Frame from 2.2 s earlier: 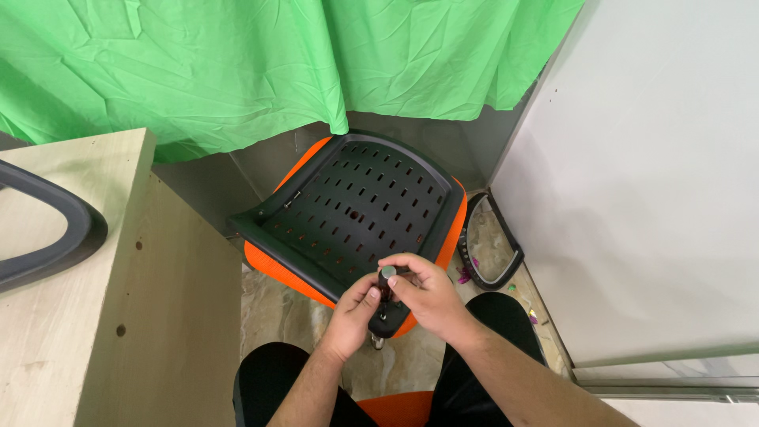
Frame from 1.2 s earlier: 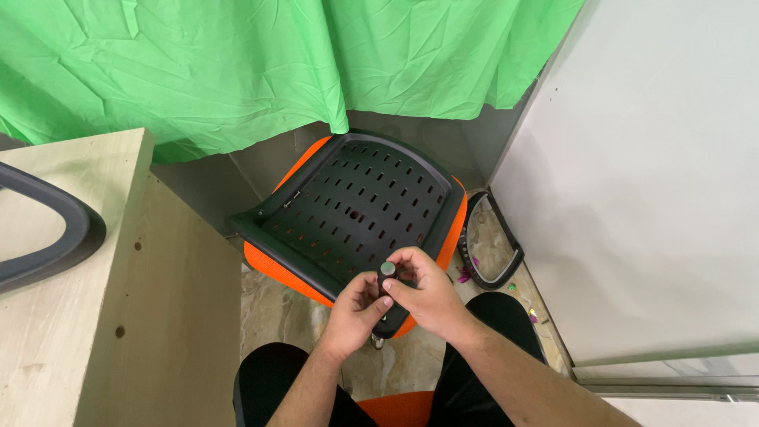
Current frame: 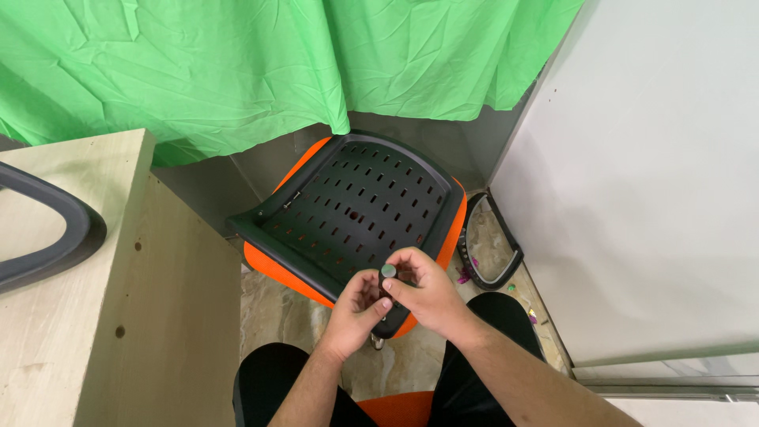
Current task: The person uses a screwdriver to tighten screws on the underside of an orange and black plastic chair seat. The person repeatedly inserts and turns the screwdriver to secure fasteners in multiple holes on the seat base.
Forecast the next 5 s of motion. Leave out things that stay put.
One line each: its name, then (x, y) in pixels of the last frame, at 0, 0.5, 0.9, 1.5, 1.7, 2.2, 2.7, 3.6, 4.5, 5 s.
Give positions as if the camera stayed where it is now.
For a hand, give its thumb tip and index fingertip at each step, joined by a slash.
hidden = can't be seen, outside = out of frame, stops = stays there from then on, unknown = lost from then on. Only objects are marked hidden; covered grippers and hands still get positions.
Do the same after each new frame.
dark-handled screwdriver: (388, 280) (387, 276) (382, 278) (387, 279) (386, 277) (351, 307) (351, 306) (330, 299) (392, 297) (432, 293)
orange and black chair seat: (356, 219) (356, 219) (356, 219) (356, 219) (356, 219) (356, 219) (356, 219) (356, 219) (367, 220) (380, 223)
small metal screw: hidden hidden hidden hidden hidden (397, 285) (394, 289) (388, 297) hidden hidden
left hand: (387, 300)/(386, 281) (383, 295)/(390, 283) (384, 297)/(386, 282) (385, 297)/(392, 283) (389, 303)/(393, 287) (371, 302)/(359, 289) (373, 303)/(359, 291) (350, 292)/(335, 284) (410, 297)/(398, 287) (453, 295)/(440, 285)
right hand: (385, 281)/(384, 265) (391, 280)/(385, 258) (387, 281)/(379, 263) (384, 286)/(379, 263) (387, 280)/(376, 259) (406, 287)/(404, 269) (408, 307)/(398, 282) (392, 302)/(390, 294) (420, 302)/(419, 294) (459, 296)/(459, 290)

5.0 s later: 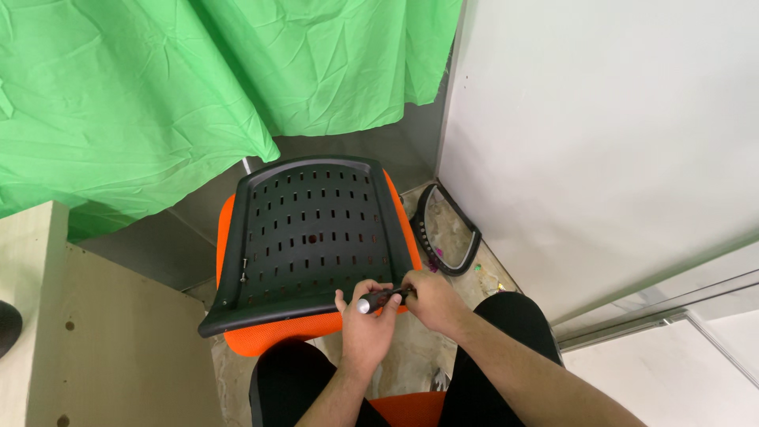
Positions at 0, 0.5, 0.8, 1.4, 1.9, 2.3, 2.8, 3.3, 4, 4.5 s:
dark-handled screwdriver: (377, 300) (358, 300) (294, 308) (268, 324) (318, 314) (321, 313) (342, 308) (345, 303) (352, 306) (357, 303)
orange and black chair seat: (313, 242) (317, 239) (300, 245) (298, 249) (318, 241) (327, 236) stops
small metal screw: hidden hidden hidden hidden hidden hidden (376, 269) hidden hidden (342, 299)
left hand: (398, 297)/(384, 290) (382, 297)/(368, 290) (319, 296)/(306, 294) (293, 310)/(278, 311) (340, 304)/(325, 298) (343, 302)/(333, 298) (361, 300)/(347, 291) (358, 306)/(343, 280) (336, 304)/(345, 284) (340, 303)/(338, 295)
right hand: (408, 296)/(408, 290) (391, 295)/(389, 288) (348, 302)/(343, 296) (324, 322)/(321, 321) (362, 287)/(365, 286) (392, 266)/(391, 260) (379, 273)/(372, 263) (358, 312)/(340, 285) (352, 317)/(343, 304) (357, 313)/(344, 302)

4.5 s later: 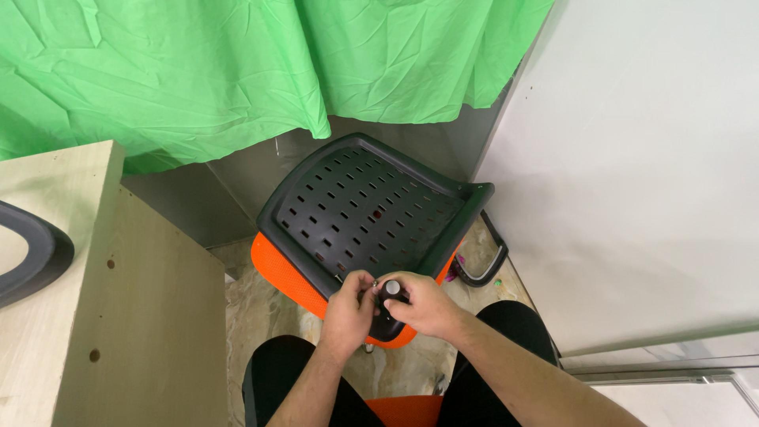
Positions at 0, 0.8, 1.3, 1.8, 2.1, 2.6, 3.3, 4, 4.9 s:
dark-handled screwdriver: (391, 293) (410, 284) (410, 287) (405, 296) (406, 289) (421, 274) (414, 280) (394, 269) (380, 272)
small metal screw: (376, 287) (372, 311) hidden hidden hidden hidden hidden (376, 308) (371, 306)
left hand: (374, 290)/(372, 282) (374, 313)/(370, 305) (376, 318)/(379, 310) (383, 321)/(384, 312) (384, 320)/(384, 311) (382, 317)/(384, 308) (371, 322)/(373, 314) (374, 309)/(373, 300) (373, 311)/(373, 301)
right hand: (390, 303)/(379, 290) (405, 293)/(401, 281) (403, 295)/(399, 282) (399, 304)/(396, 288) (400, 298)/(396, 283) (413, 282)/(416, 275) (406, 289)/(407, 278) (391, 284)/(393, 245) (380, 282)/(376, 250)

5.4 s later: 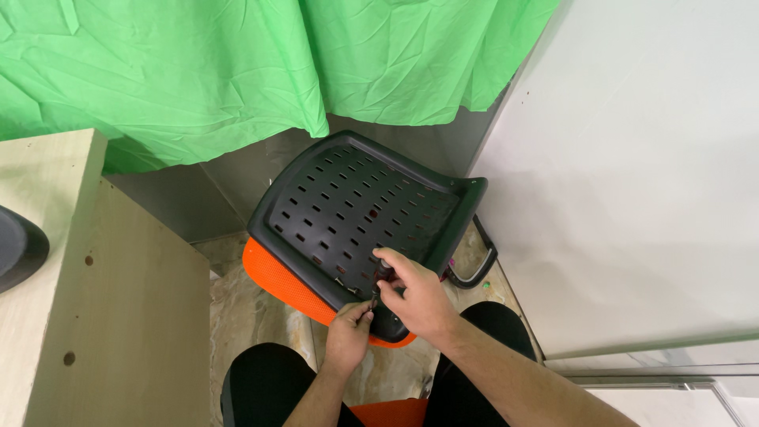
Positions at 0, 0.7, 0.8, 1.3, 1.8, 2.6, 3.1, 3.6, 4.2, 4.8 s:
dark-handled screwdriver: (382, 275) (378, 274) (372, 271) (366, 281) (363, 282) (365, 283) (364, 281) (364, 273) stops
left hand: (371, 312)/(374, 301) (372, 314)/(368, 306) (372, 315)/(370, 307) (370, 315)/(368, 307) (369, 315)/(368, 305) (371, 316)/(366, 311) (378, 306)/(369, 291) (375, 294)/(364, 276) stops
right hand: (380, 285)/(376, 252) (383, 276)/(372, 248) (376, 279)/(369, 249) (365, 285)/(354, 260) (361, 287)/(347, 262) (361, 286)/(347, 260) (368, 282)/(345, 252) (365, 276)/(353, 248) (363, 276)/(358, 262) (362, 274)/(361, 262)

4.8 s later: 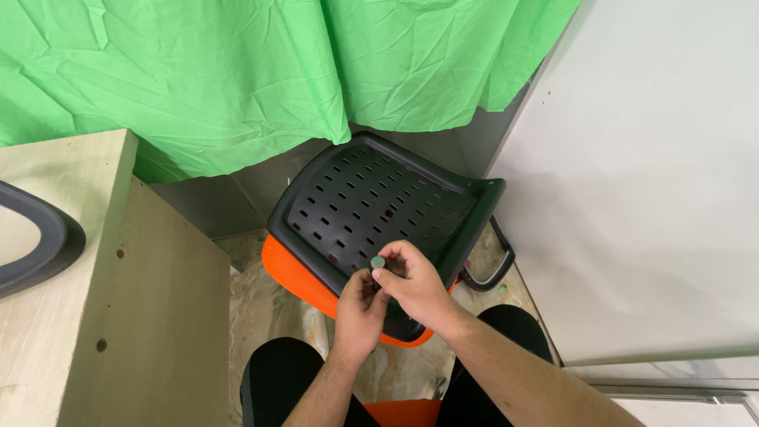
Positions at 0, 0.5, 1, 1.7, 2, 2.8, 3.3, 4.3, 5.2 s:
left hand: (388, 287)/(382, 269) (389, 290)/(382, 267) (386, 289)/(385, 276) (389, 291)/(384, 269) (391, 297)/(389, 274) (389, 318)/(381, 304) (387, 312)/(387, 302) (387, 312)/(385, 304) (387, 317)/(381, 308)
right hand: (377, 270)/(376, 258) (383, 269)/(371, 259) (391, 267)/(373, 258) (388, 271)/(373, 259) (383, 274)/(371, 254) (391, 283)/(370, 255) (381, 287)/(369, 259) (385, 283)/(369, 256) (390, 278)/(369, 259)

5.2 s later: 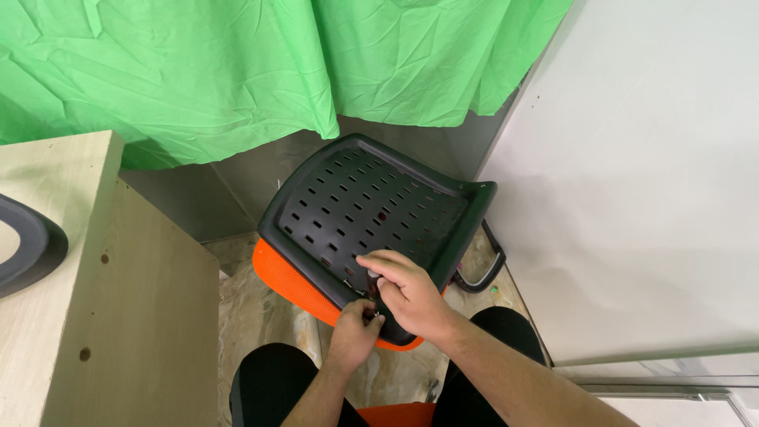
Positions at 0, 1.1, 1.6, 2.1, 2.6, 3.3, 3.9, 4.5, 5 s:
left hand: (378, 320)/(372, 311) (376, 318)/(376, 308) (376, 319)/(372, 305) (378, 296)/(376, 276) (377, 292)/(373, 274) (383, 297)/(367, 262) (382, 297)/(364, 264) stops

